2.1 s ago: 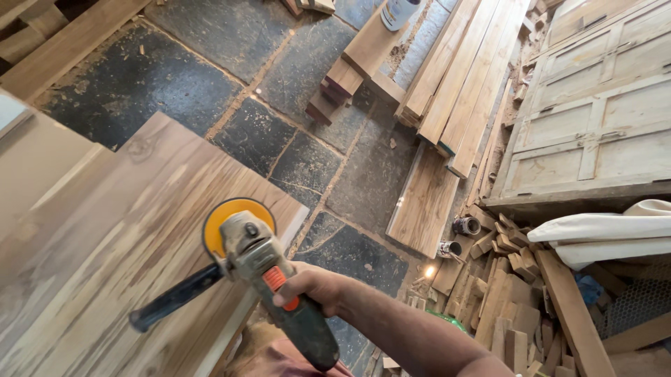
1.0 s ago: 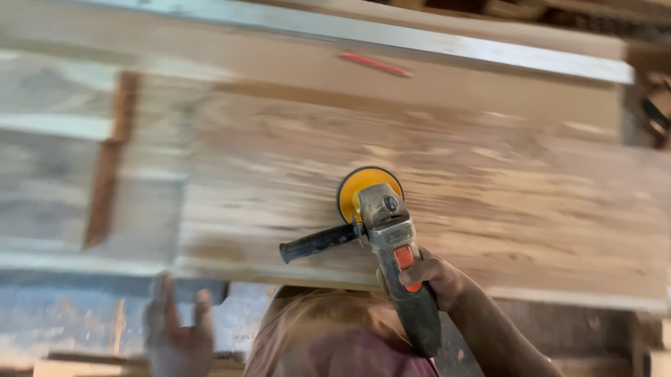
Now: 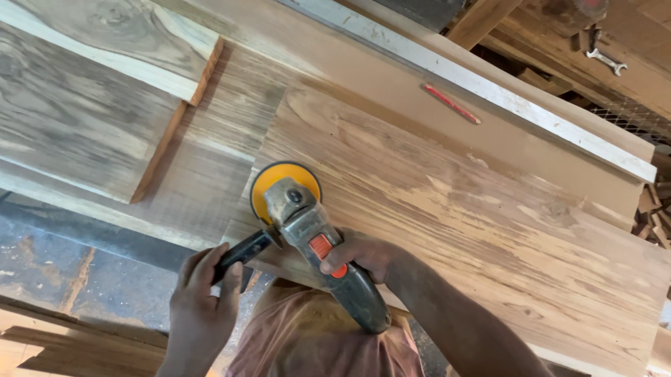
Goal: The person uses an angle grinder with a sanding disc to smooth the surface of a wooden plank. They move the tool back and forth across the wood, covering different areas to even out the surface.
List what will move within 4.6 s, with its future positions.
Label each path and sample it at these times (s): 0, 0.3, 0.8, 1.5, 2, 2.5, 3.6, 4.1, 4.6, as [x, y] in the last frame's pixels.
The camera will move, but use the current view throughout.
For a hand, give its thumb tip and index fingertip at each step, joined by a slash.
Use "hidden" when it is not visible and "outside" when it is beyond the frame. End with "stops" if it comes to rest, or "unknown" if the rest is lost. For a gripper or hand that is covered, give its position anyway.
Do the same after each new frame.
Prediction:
angle grinder with yellow sanding disc: [317, 241] [349, 235] [328, 243] [337, 152] [370, 161] [387, 184] [293, 152] [313, 198] [353, 146]
left hand: [242, 267]/[224, 245] [282, 244]/[264, 224] [272, 228]/[270, 234] [279, 130]/[279, 134] [315, 137]/[313, 142] [333, 162]/[330, 166] [233, 135]/[233, 138] [258, 173]/[255, 179] [298, 121]/[298, 124]
right hand: [328, 268]/[312, 251] [361, 262]/[341, 247] [340, 270]/[323, 248] [369, 206]/[360, 178] [400, 216]/[388, 189] [417, 243]/[406, 212] [325, 210]/[316, 189] [342, 254]/[336, 221] [382, 204]/[373, 178]

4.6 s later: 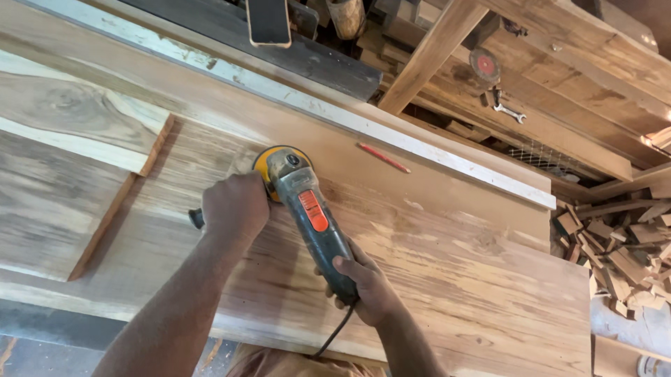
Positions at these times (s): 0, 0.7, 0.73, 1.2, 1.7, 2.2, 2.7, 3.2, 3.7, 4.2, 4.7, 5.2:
angle grinder with yellow sanding disc: [306, 207] [345, 241] [345, 244] [281, 256] [333, 218] [356, 249] [302, 232] [372, 242] [288, 242] [367, 244] [396, 273] [324, 217]
left hand: [253, 190]/[253, 193] [292, 224]/[291, 227] [293, 226]/[291, 230] [225, 245]/[222, 251] [282, 200]/[279, 203] [306, 231]/[302, 234] [254, 218]/[249, 225] [322, 226]/[318, 228] [236, 233]/[232, 238] [316, 225]/[314, 229] [348, 253]/[343, 253] [281, 208]/[269, 208]
right hand: [337, 259]/[328, 234] [380, 297]/[367, 267] [381, 299]/[367, 269] [325, 309]/[313, 272] [363, 274]/[357, 244] [388, 310]/[375, 277] [346, 291]/[336, 255] [407, 302]/[394, 273] [334, 299]/[324, 258] [403, 305]/[395, 268] [424, 336]/[411, 295] [365, 273]/[355, 239]

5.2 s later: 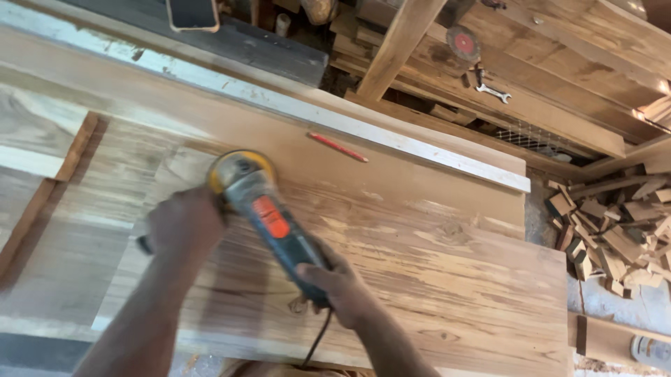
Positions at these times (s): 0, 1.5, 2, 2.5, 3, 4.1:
angle grinder with yellow sanding disc: [265, 214] [399, 273] [454, 305] [382, 257] [321, 236] [224, 231]
left hand: [221, 206]/[208, 206] [346, 256]/[344, 259] [417, 269]/[414, 274] [352, 212]/[347, 213] [283, 192]/[279, 195] [184, 210]/[174, 208]
right hand: [301, 272]/[300, 235] [439, 337]/[421, 298] [471, 364]/[453, 331] [388, 313]/[366, 311] [329, 298]/[302, 295] [244, 296]/[242, 279]

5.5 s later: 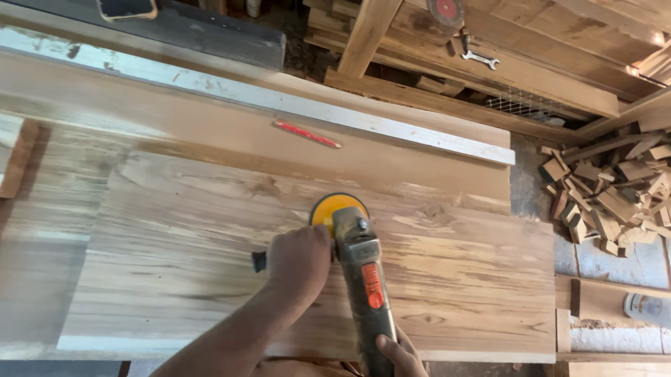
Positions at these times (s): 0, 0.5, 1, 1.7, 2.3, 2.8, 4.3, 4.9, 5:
angle grinder with yellow sanding disc: [365, 279] [343, 252] [257, 240] [192, 249] [237, 244] [179, 254] [382, 275] [315, 288] [267, 285]
left hand: [320, 243]/[319, 245] [304, 214]/[301, 219] [202, 204]/[199, 208] [148, 223]/[141, 226] [192, 198]/[190, 203] [137, 233]/[126, 234] [334, 248]/[332, 248] [255, 283]/[253, 280] [202, 283]/[203, 283]
right hand: [384, 339]/[367, 317] [362, 312]/[335, 311] [278, 302]/[253, 304] [209, 316]/[208, 304] [243, 312]/[224, 308] [203, 319]/[203, 305] [411, 342]/[393, 319] [350, 340]/[339, 317] [309, 337]/[302, 318]

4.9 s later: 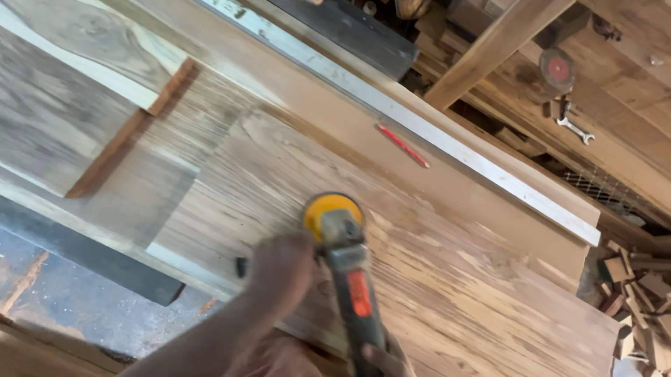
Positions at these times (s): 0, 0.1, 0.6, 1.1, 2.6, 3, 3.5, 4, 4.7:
angle grinder with yellow sanding disc: [352, 283] [313, 261] [277, 172] [339, 206] [412, 262] [436, 297] [422, 266] [364, 241] [410, 278]
left hand: [305, 255]/[304, 252] [262, 235]/[262, 235] [226, 143]/[226, 145] [296, 170]/[294, 173] [365, 238]/[363, 242] [395, 267]/[393, 270] [387, 225]/[381, 227] [318, 200]/[312, 201] [367, 243]/[363, 247]
right hand: [367, 346]/[357, 321] [334, 325]/[326, 305] [292, 225]/[288, 223] [346, 261]/[336, 258] [441, 323]/[419, 308] [461, 361]/[433, 341] [436, 327]/[403, 328] [384, 303]/[358, 296] [429, 343]/[409, 321]

